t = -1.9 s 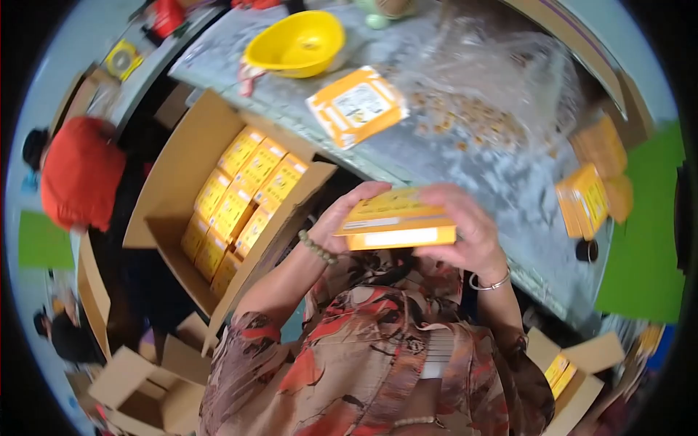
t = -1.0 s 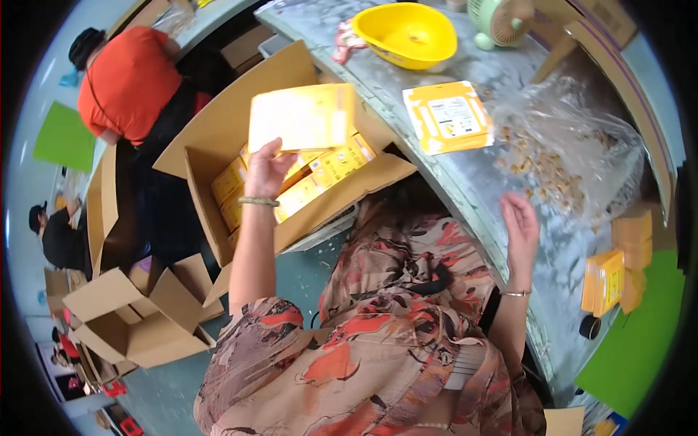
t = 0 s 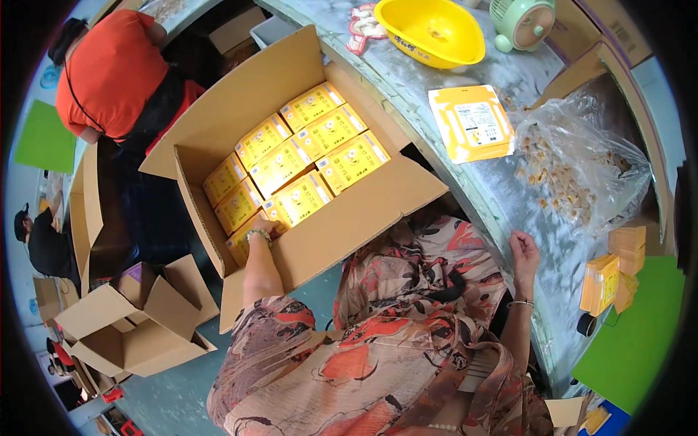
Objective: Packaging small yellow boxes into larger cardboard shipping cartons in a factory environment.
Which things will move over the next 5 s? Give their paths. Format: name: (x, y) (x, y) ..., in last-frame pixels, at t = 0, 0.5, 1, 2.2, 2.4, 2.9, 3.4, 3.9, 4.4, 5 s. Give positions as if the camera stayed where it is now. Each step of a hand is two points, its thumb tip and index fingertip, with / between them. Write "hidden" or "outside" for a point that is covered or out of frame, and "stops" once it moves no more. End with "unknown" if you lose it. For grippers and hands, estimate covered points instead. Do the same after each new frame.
small yellow box: (299, 202) (322, 195) stops
small yellow box: (472, 123) (472, 123) (475, 124) (487, 294) (512, 274) (482, 276) (485, 279) (469, 203) (490, 189) (504, 195)
handful of wrapped candies: hidden hidden hidden hidden hidden hidden hidden (536, 190) (539, 244) (534, 248)
left hand: (276, 222)/(270, 226) (294, 173)/(285, 169) (467, 160)/(471, 136) (482, 295)/(508, 265) (504, 272)/(500, 253) (480, 238)/(477, 242) (477, 261)/(483, 252) (448, 184)/(452, 183) (470, 174)/(471, 170) (488, 179)/(487, 176)
right hand: (514, 238)/(514, 234) (527, 182)/(526, 179) (484, 120)/(492, 104) (502, 303)/(498, 301) (546, 277)/(546, 270) (506, 274)/(516, 251) (507, 277)/(505, 265) (513, 204)/(523, 189) (550, 279)/(561, 267) (539, 244)/(546, 231)

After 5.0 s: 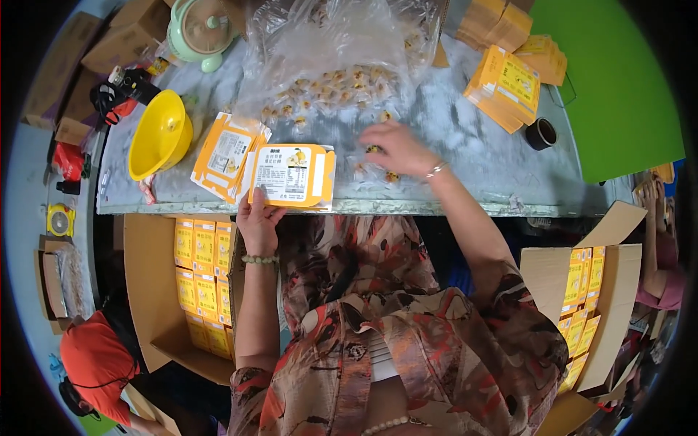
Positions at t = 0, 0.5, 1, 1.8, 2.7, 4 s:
small yellow box: (290, 174) (303, 155) (322, 152) (264, 171) (296, 171) (331, 232)
handful of wrapped candies: hidden hidden hidden (379, 89) (396, 158) hidden
left hand: (256, 191)/(261, 184) (268, 165)/(271, 160) (289, 158)/(291, 154) (233, 204)/(246, 190) (263, 190)/(268, 183) (320, 242)/(282, 197)
right hand: (372, 156)/(366, 138) (401, 193)/(402, 137) (395, 191)/(398, 139) (369, 110)/(372, 87) (416, 174)/(410, 132) (382, 177)/(382, 151)

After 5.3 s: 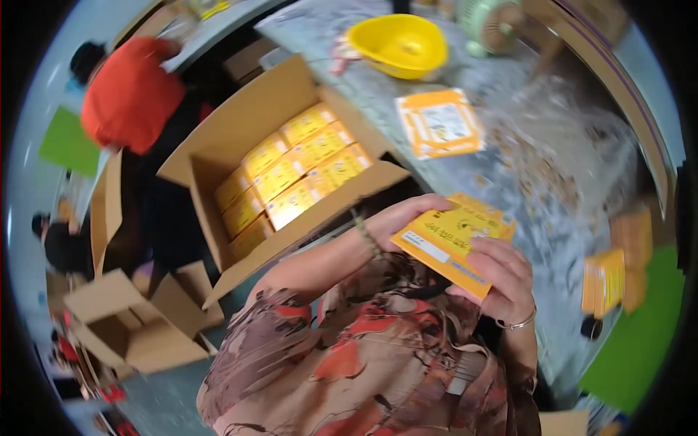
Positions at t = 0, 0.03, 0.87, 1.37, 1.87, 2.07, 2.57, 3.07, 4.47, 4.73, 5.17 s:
small yellow box: (455, 240) (445, 232) (243, 191) (224, 190) stops
small yellow box: (441, 122) (441, 122) (441, 122) (441, 122) (428, 123) (432, 118) (434, 185) (444, 285) (454, 271) (468, 268) (459, 272)
left hand: (436, 202)/(455, 212) (430, 196)/(451, 200) (243, 202)/(243, 201) (328, 124)/(321, 111) (420, 156)/(416, 132) (420, 155)/(416, 129) (413, 159)/(414, 141) (443, 276)/(453, 246) (429, 252)/(436, 246) (437, 262)/(451, 229) (433, 279)/(444, 256)
right hand: (450, 308)/(474, 267) (447, 301)/(463, 260) (493, 246)/(501, 231) (454, 124)/(452, 118) (441, 118)/(451, 106) (448, 113)/(457, 105) (468, 183)/(477, 172) (459, 289)/(456, 292) (517, 196)/(522, 183) (481, 255)/(486, 236) (454, 280)/(461, 256)

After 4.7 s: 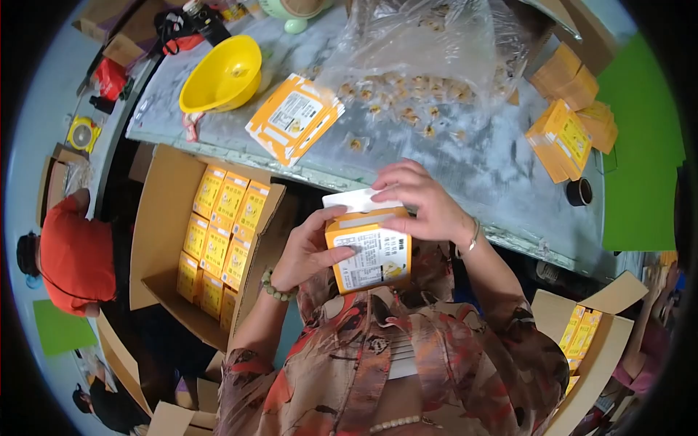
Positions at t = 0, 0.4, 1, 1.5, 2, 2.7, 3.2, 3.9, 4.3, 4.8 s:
small yellow box: (369, 246) (371, 251) (332, 190) (356, 165) (365, 145) (406, 143) (372, 142) (355, 147) (363, 141) (415, 129)
handful of wrapped candies: hidden hidden (370, 123) (430, 155) (447, 179) (432, 166) hidden hidden hidden hidden
handful of wrapped candies: hidden hidden hidden hidden hidden hidden hidden (425, 114) (447, 155) (438, 157)
left hand: (350, 251)/(347, 212) (360, 266)/(358, 239) (294, 198)/(289, 183) (318, 170)/(316, 160) (325, 148)/(322, 141) (370, 145)/(365, 140) (324, 161)/(343, 155) (311, 163)/(322, 156) (324, 151)/(323, 145) (384, 133)/(371, 129)
right hand: (387, 221)/(380, 200) (381, 256)/(373, 231) (345, 149)/(346, 129) (426, 189)/(419, 172) (464, 214)/(481, 168) (418, 183)/(433, 144) (413, 150)/(420, 119) (414, 127)/(414, 116) (452, 173)/(452, 138) (433, 179)/(436, 139)

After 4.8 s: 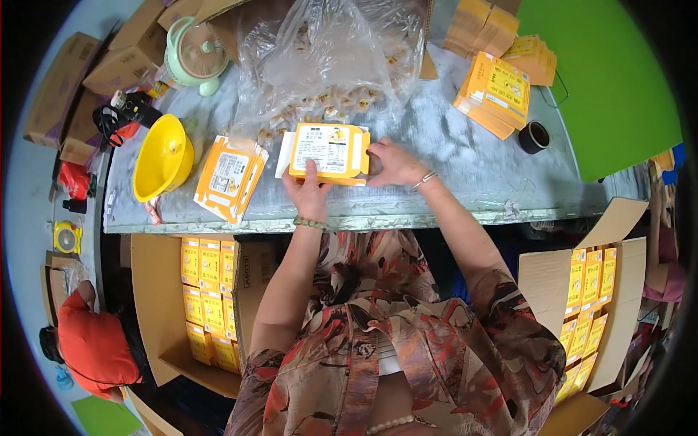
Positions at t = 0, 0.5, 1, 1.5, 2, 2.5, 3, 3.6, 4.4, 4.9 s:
small yellow box: (327, 152) (312, 153) (309, 250) (324, 280) (330, 291) (278, 282) (197, 347) (217, 354) stops
left hand: (309, 162)/(299, 162) (308, 190)/(306, 179) (302, 255)/(270, 223) (296, 264)/(304, 258) (317, 292)/(317, 279) (265, 279)/(269, 248) (208, 354)/(209, 353) (213, 349)/(209, 351) (171, 255)/(162, 252) (256, 195)/(238, 181)
right hand: (374, 186)/(364, 146) (347, 166)/(334, 153) (359, 208)/(355, 179) (349, 254)/(339, 240) (355, 283)/(347, 268) (320, 308)/(280, 276) (333, 203)/(321, 180) (347, 199)/(342, 182) (273, 138)/(274, 133) (238, 157)/(236, 139)

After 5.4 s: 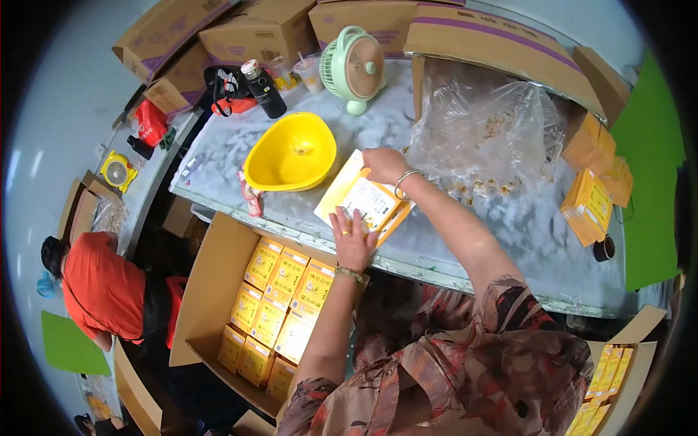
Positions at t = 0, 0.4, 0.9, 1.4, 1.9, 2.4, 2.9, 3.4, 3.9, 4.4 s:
small yellow box: (362, 201) (410, 287) (445, 326) (445, 319) (443, 328) (408, 271) (417, 245) (422, 231) (455, 231) (382, 237)
handful of wrapped candies: hidden hidden hidden hidden hidden (471, 190) (490, 242) (489, 244) (492, 243) hidden
left hand: (373, 232)/(358, 210) (392, 274)/(389, 257) (436, 329)/(432, 316) (421, 300)/(427, 299) (426, 321)/(429, 313) (380, 276)/(382, 267) (390, 251)/(392, 247) (398, 237)/(397, 232) (431, 237)/(432, 235) (353, 264)/(366, 255)
right hand: (370, 176)/(369, 166) (441, 267)/(442, 257) (472, 306)/(469, 299) (465, 306)/(462, 283) (461, 314)/(458, 305) (453, 211)/(455, 192) (516, 262)/(525, 233) (497, 268)/(500, 223) (479, 258)/(480, 227) (456, 202)/(464, 180)

